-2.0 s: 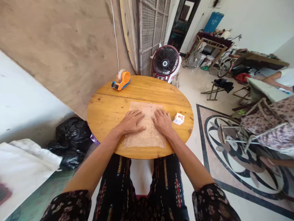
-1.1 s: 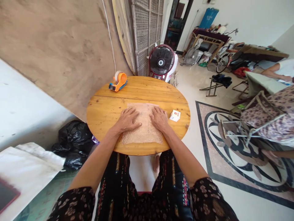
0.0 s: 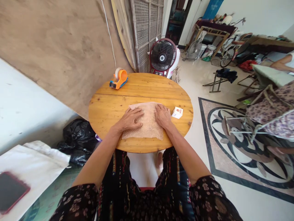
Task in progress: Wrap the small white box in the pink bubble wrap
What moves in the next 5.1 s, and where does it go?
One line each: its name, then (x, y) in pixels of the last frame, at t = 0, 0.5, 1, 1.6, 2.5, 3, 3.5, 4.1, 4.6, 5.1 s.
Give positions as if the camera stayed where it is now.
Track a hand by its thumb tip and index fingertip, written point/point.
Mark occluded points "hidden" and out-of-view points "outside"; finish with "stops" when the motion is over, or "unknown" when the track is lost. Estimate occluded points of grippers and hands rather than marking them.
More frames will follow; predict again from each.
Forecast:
small white box: (177, 113) (177, 113) (177, 113) (177, 113) (177, 113) (179, 114) (149, 142) (147, 124) (144, 116) (144, 117)
left hand: (141, 124)/(144, 114) (143, 127)/(144, 114) (143, 127)/(144, 114) (143, 127)/(144, 114) (143, 127)/(144, 114) (143, 127)/(145, 116) (145, 127)/(145, 116) (143, 126)/(145, 111) (143, 127)/(141, 105) (143, 128)/(142, 106)
right hand: (156, 111)/(156, 106) (156, 110)/(155, 108) (155, 116)/(155, 113) (153, 123)/(153, 120) (179, 116)/(182, 106) (179, 116)/(181, 111) (151, 148)/(146, 138) (148, 129)/(146, 121) (144, 121)/(144, 113) (143, 122)/(143, 115)

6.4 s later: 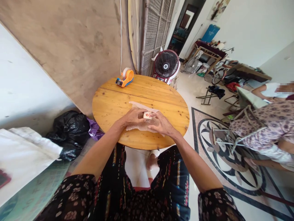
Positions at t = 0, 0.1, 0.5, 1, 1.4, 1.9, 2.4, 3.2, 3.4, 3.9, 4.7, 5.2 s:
pink bubble wrap sheet: (145, 121) (144, 122) (144, 120) (143, 119) (143, 117) (145, 121) (145, 121) (144, 120) (144, 118) (146, 114) (147, 114) (147, 116)
left hand: (147, 120)/(149, 112) (147, 121)/(148, 113) (146, 120)/(147, 114) (146, 119)/(149, 114) (145, 118)/(152, 113) (145, 120)/(151, 112) (144, 122)/(148, 109) (146, 117)/(149, 112) (146, 116)/(149, 112) (146, 117)/(148, 109) (143, 113)/(144, 114) (146, 113)/(144, 113)
right hand: (149, 127)/(150, 116) (148, 136)/(149, 122) (153, 126)/(148, 125) (154, 122)/(149, 121) (152, 118)/(150, 118) (150, 121)/(148, 111) (152, 120)/(150, 111) (150, 130)/(147, 119) (153, 121)/(148, 120) (151, 114)/(150, 114) (152, 112)/(154, 114) (152, 113)/(154, 115)

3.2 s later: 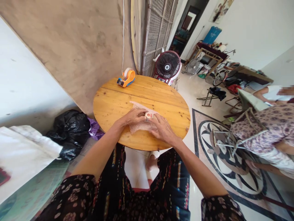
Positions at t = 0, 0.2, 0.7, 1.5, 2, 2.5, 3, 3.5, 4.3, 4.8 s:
pink bubble wrap sheet: (145, 120) (144, 118) (147, 114) (148, 114) (149, 116) (148, 116) (148, 116) (148, 116) (146, 115) (146, 113)
left hand: (146, 118)/(149, 113) (146, 116)/(149, 112) (147, 118)/(149, 109) (144, 114)/(144, 114) (146, 113)/(145, 114) (147, 113)/(145, 114) (147, 113)/(145, 115) (147, 113)/(145, 115) (141, 114)/(137, 116) (139, 116)/(135, 116)
right hand: (151, 130)/(147, 120) (153, 122)/(148, 121) (151, 115)/(151, 115) (153, 112)/(155, 115) (153, 114)/(154, 116) (153, 114)/(155, 117) (154, 115)/(153, 115) (151, 117)/(151, 118) stops

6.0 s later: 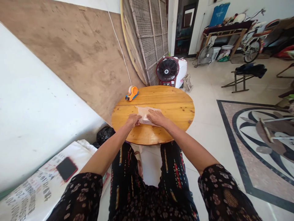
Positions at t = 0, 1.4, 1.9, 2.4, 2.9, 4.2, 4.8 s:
pink bubble wrap sheet: (145, 116) (148, 115) (146, 115) (148, 114) (149, 113) (155, 115) (155, 115)
left hand: (142, 116)/(141, 118) (146, 117)/(146, 118) stops
right hand: (148, 118)/(149, 118) (148, 119)/(146, 118) (148, 118)/(146, 117) (149, 118)/(146, 115) (154, 112)/(152, 109) (154, 105)/(154, 107) (152, 101)/(154, 104)

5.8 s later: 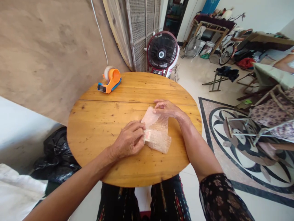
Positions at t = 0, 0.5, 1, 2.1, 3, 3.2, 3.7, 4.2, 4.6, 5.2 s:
left hand: (142, 137)/(144, 138) (142, 137)/(145, 138) (142, 137)/(144, 139) (142, 138)/(144, 139) (142, 139)/(144, 138) (142, 138)/(143, 138) (142, 139)/(144, 137) (142, 139)/(146, 134) (142, 139)/(152, 135) (143, 140)/(152, 137)
right hand: (153, 112)/(154, 111) (150, 112)/(151, 112) (148, 111)/(150, 112) (154, 106)/(155, 107) (161, 139)/(160, 126) (155, 139)/(155, 125) (161, 142)/(166, 142) (164, 138)/(167, 140) (164, 136)/(166, 137) (161, 136)/(167, 135)

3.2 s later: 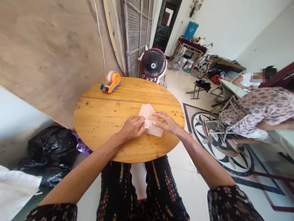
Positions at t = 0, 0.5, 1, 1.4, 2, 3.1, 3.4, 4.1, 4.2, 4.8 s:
pink bubble wrap sheet: (151, 121) (152, 121) (151, 120) (151, 121) (152, 121) (147, 115) (148, 115) (148, 115) (148, 116) (149, 118)
left hand: (143, 126)/(144, 126) (143, 126)/(144, 125) (143, 126)/(146, 123) (142, 127)/(150, 124) (143, 128)/(150, 126) (144, 126)/(150, 113) (143, 126)/(148, 115) (149, 124)/(143, 126) (147, 124)/(143, 126) (144, 126)/(143, 128)
right hand: (154, 124)/(152, 116) (157, 128)/(160, 130) (158, 127)/(161, 129) (159, 125)/(160, 126) (158, 123)/(161, 123) (148, 120)/(148, 117) (150, 121)/(146, 113) (151, 123)/(144, 111) (151, 122)/(144, 110) (152, 129)/(151, 127)

